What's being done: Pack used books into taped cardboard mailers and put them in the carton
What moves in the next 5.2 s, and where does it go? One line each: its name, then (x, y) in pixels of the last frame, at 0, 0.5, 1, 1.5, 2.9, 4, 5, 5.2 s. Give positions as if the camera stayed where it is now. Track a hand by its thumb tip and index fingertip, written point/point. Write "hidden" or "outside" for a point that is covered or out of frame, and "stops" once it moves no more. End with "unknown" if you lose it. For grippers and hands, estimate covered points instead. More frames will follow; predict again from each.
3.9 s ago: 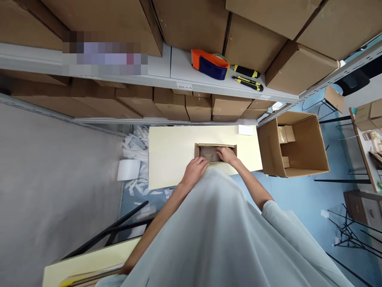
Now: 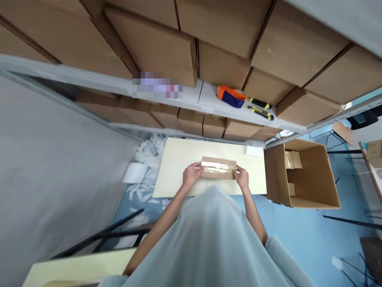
orange and blue tape dispenser: (232, 96) (232, 96) (228, 95) (221, 135) (221, 181) (226, 179) (220, 168) (221, 168)
left hand: (202, 167)/(202, 165) (205, 150)/(204, 145) (220, 117)/(223, 111) (210, 158)/(211, 152) (215, 173)/(216, 174) (197, 172)/(196, 174) (202, 168)/(200, 169) (198, 168)/(196, 168)
right hand: (234, 170)/(233, 166) (236, 148)/(238, 143) (232, 104)/(232, 97) (221, 141)/(222, 136) (220, 193)/(220, 185) (227, 188)/(236, 188) (218, 175)/(229, 174) (218, 175)/(229, 176)

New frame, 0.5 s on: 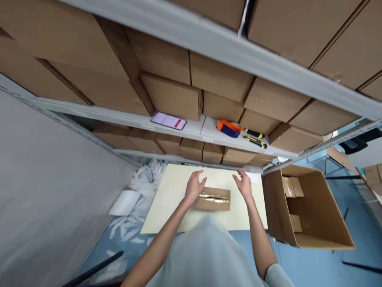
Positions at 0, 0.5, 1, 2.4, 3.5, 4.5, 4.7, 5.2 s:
orange and blue tape dispenser: (229, 128) (226, 127) (219, 163) (218, 211) (224, 209) (218, 196) (220, 197) (224, 198)
left hand: (204, 177)/(204, 172) (219, 146)/(222, 142) (208, 186)/(210, 180) (212, 202)/(213, 203) (194, 201)/(193, 203) (199, 196)/(198, 197) (195, 196)/(194, 196) (199, 196)/(198, 195)
right hand: (234, 175)/(236, 169) (230, 134)/(230, 129) (219, 168)/(220, 164) (216, 225)/(217, 216) (225, 218)/(234, 220) (215, 203)/(227, 202) (216, 204)/(227, 205) (217, 207)/(225, 207)

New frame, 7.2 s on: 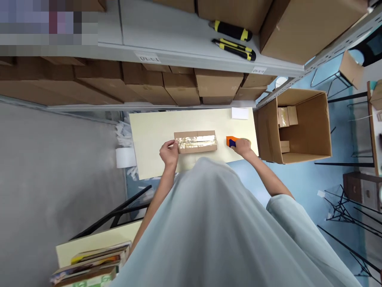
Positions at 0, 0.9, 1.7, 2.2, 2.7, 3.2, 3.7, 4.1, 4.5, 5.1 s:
orange and blue tape dispenser: (233, 143) (172, 22) (189, 42) stops
left hand: (176, 142)/(173, 140) (179, 61)/(174, 26) (170, 140)/(163, 132) (189, 142)/(174, 135) (202, 142)/(194, 130) (192, 142)/(181, 130) (190, 151)/(186, 137) (190, 158)/(190, 144) (178, 147)/(174, 140) (183, 152)/(178, 143)
right hand: (233, 146)/(237, 147) (169, 27)/(172, 21) (207, 111)/(211, 102) (211, 138)/(214, 132) (200, 141)/(202, 130) (206, 141)/(209, 129) (212, 144)/(213, 133) (212, 152)/(209, 142) (213, 144)/(218, 135) (215, 145)/(218, 145)

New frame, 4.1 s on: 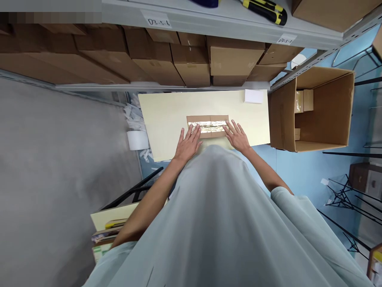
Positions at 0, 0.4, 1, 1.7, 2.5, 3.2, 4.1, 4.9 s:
small cardboard mailer box: (208, 127) (208, 126) (210, 121) (210, 124) (211, 129) (255, 132) (250, 126) (250, 126)
left hand: (203, 142)/(203, 128) (191, 130)/(186, 123) (195, 135)/(190, 126) (193, 129)/(190, 123) (195, 131)/(194, 125) (234, 135)/(234, 130) (231, 127)/(230, 125) (246, 101)/(247, 102)
right hand: (225, 136)/(221, 126) (226, 128)/(230, 119) (228, 129)/(230, 129) (231, 125)/(232, 122) (232, 129)/(232, 131) (272, 146)/(271, 144) (270, 126)/(267, 127) (261, 102)/(255, 103)

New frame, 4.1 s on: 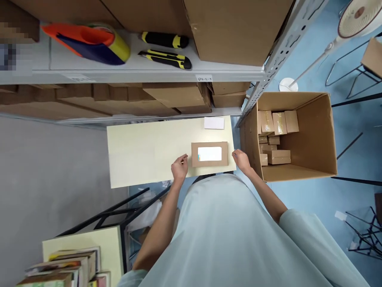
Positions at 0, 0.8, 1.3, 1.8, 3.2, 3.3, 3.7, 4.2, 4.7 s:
white shipping label: (214, 123) (214, 123) (214, 123) (214, 122) (208, 119) (204, 120) (193, 122) stops
left hand: (186, 157)/(188, 154) (206, 129)/(210, 129) (204, 129)/(209, 130) unknown
right hand: (233, 155)/(231, 156) (222, 130)/(220, 130) (223, 128)/(221, 129) (224, 127)/(222, 128) (213, 120)/(209, 114) (208, 122)/(204, 116) (207, 130)/(203, 121) (209, 129)/(206, 118) (210, 129)/(206, 118)

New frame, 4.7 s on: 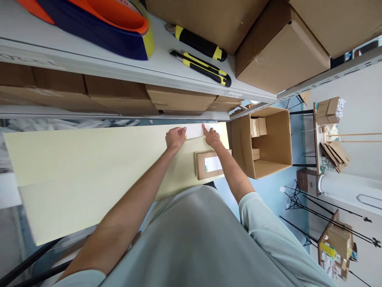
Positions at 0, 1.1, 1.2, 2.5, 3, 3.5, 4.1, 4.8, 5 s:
white shipping label: (193, 132) (225, 169) (238, 167) (269, 161) (266, 162) (248, 183) (240, 179) (255, 167) (251, 174)
left hand: (185, 128)/(185, 133) (218, 166)/(211, 169) (227, 165)/(223, 170) (264, 185)/(256, 185) (256, 187)/(250, 188) (249, 187)/(246, 187) (230, 185)/(228, 186) unknown
right hand: (209, 136)/(203, 124) (234, 167)/(231, 171) (245, 168)/(243, 174) (270, 177)/(263, 192) (267, 179)/(262, 194) (250, 182)/(246, 178) (253, 176)/(250, 179) (262, 172)/(257, 173) (259, 174)/(254, 175)

